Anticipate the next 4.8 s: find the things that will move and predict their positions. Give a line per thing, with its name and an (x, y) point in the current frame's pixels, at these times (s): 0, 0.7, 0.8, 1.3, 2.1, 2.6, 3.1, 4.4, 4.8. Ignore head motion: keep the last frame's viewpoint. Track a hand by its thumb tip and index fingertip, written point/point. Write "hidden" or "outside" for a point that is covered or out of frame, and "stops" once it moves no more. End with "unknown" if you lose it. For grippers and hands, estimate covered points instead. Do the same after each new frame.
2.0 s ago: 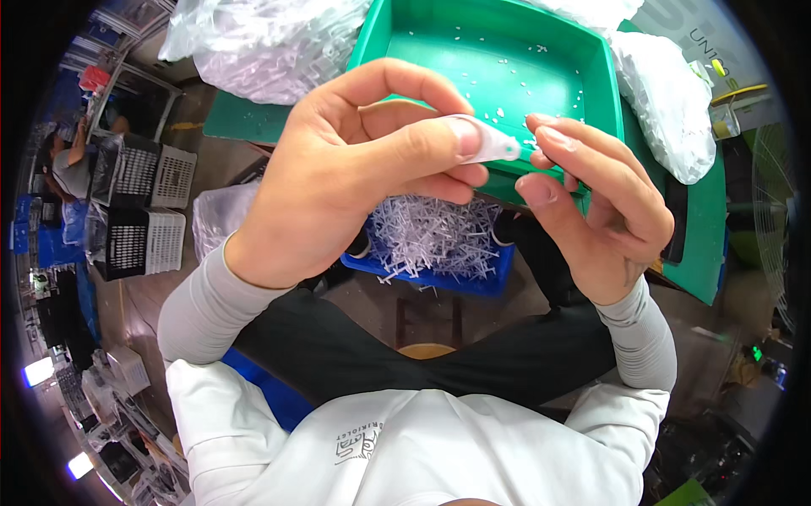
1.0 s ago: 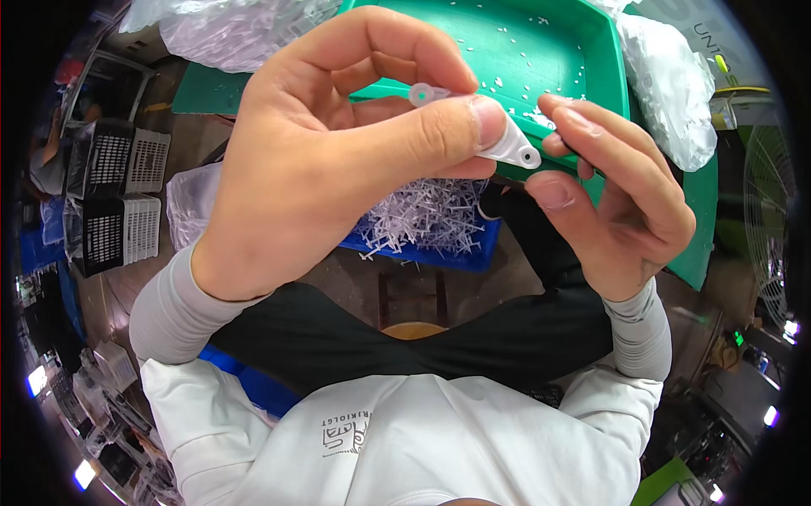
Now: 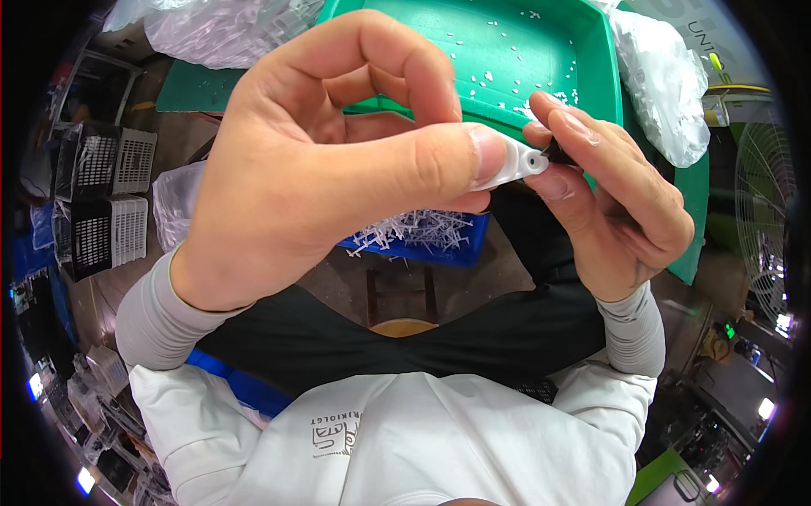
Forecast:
white plastic part: (490, 156) (493, 162) (495, 161) (507, 159) (513, 141) (505, 137) (481, 103) hidden hidden
black trimming knife: (559, 154) (555, 158) (553, 151) (559, 149) (552, 132) (596, 165) (598, 156) (416, 261) (455, 228)
left hand: (458, 161)/(429, 106) (472, 172)/(449, 109) (477, 182)/(466, 116) (479, 167)/(483, 124) (489, 163)/(487, 124) (452, 152)/(484, 129) (460, 120)/(461, 83) (555, 118)/(572, 108) (511, 30)/(512, 29)
right hand: (543, 181)/(549, 121) (547, 180)/(553, 126) (545, 174)/(550, 121) (549, 168)/(554, 121) (549, 154)/(553, 112) (536, 155)/(531, 116) (536, 140)/(527, 122) (424, 274)/(406, 228) (517, 167)/(482, 109)

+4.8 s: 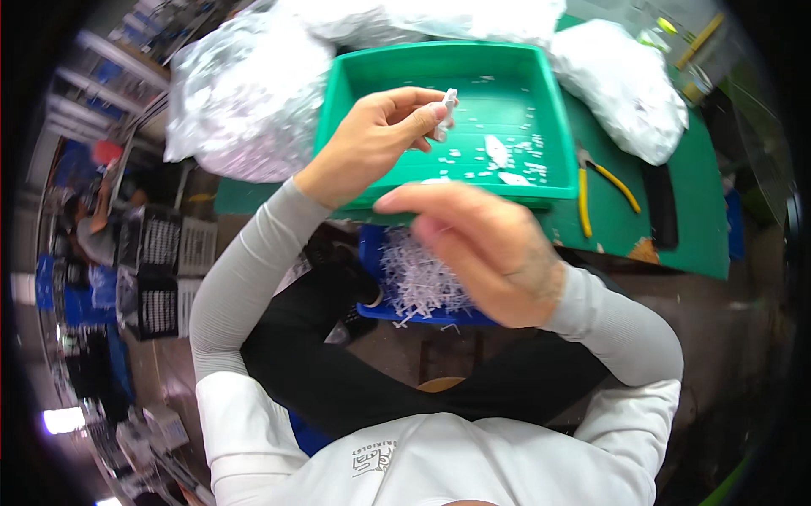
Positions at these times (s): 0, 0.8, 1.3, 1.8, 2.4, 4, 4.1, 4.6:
white plastic part: (445, 114) (396, 240) (397, 242) (397, 245) (402, 245) (394, 219) (391, 212) hidden
black trimming knife: (400, 280) (442, 220) (438, 227) (439, 229) (442, 216) (481, 207) (482, 211) (410, 327)
left hand: (437, 116)/(447, 110) (372, 243)/(396, 224) (372, 249)/(395, 226) (370, 251)/(395, 231) (381, 248)/(398, 221) (391, 232)/(387, 203) (390, 224)/(386, 195) (378, 0)/outside
right hand: (426, 229)/(391, 200) (446, 239)/(425, 206) (444, 247)/(423, 216) (445, 249)/(424, 216) (451, 231)/(429, 204) (432, 221)/(435, 207) (437, 234)/(440, 226) (433, 326)/(420, 312)

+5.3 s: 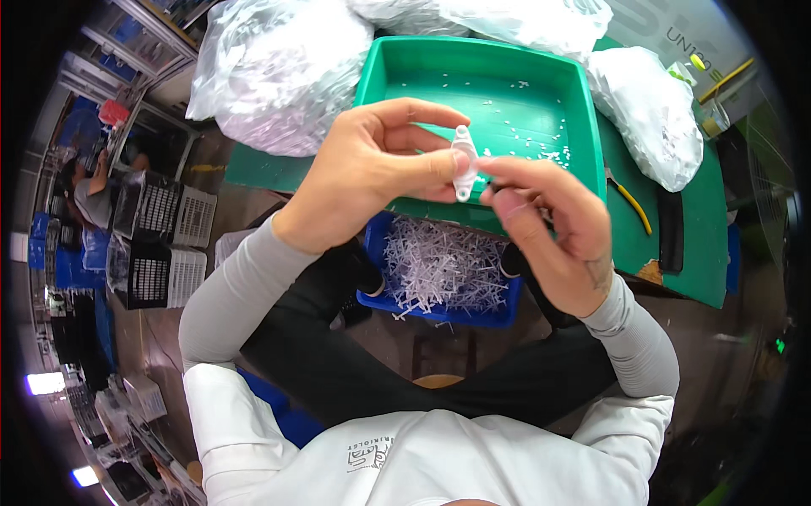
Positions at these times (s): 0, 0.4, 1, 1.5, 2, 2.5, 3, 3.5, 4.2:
white plastic part: (464, 163) (451, 233) (450, 245) (446, 254) (448, 256) (451, 238) (454, 233) (454, 222) (396, 70)
black trimming knife: (507, 191) (511, 200) (499, 229) (487, 241) (486, 242) (500, 220) (497, 208) (521, 207) (467, 286)
left hand: (462, 157)/(467, 123) (443, 235)/(460, 209) (436, 249)/(453, 226) (423, 257)/(448, 238) (425, 259)/(447, 239) (439, 241)/(453, 215) (447, 234)/(454, 204) (449, 232)/(449, 203) (389, 68)/(388, 63)
right hand: (504, 203)/(489, 173) (494, 225)/(500, 182) (503, 243)/(491, 213) (494, 255)/(485, 224) (496, 255)/(487, 228) (506, 233)/(492, 205) (507, 222)/(493, 197) (509, 217)/(505, 179) (447, 290)/(460, 282)

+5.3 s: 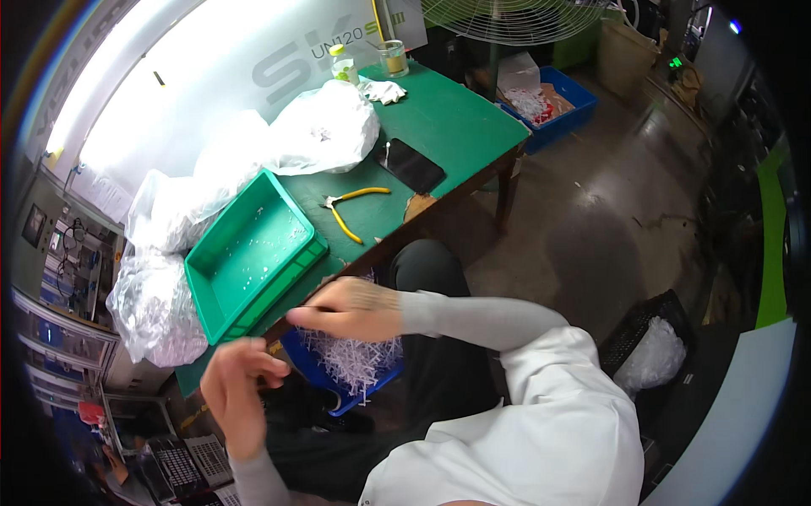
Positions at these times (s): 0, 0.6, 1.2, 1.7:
black trimming knife: hidden (547, 369) (513, 354) (486, 148)
left hand: (216, 357)/(246, 348) outside outside (248, 292)/(271, 299)
right hand: (306, 315)/(332, 328) (534, 354)/(537, 379) (507, 337)/(498, 351) (478, 137)/(471, 127)

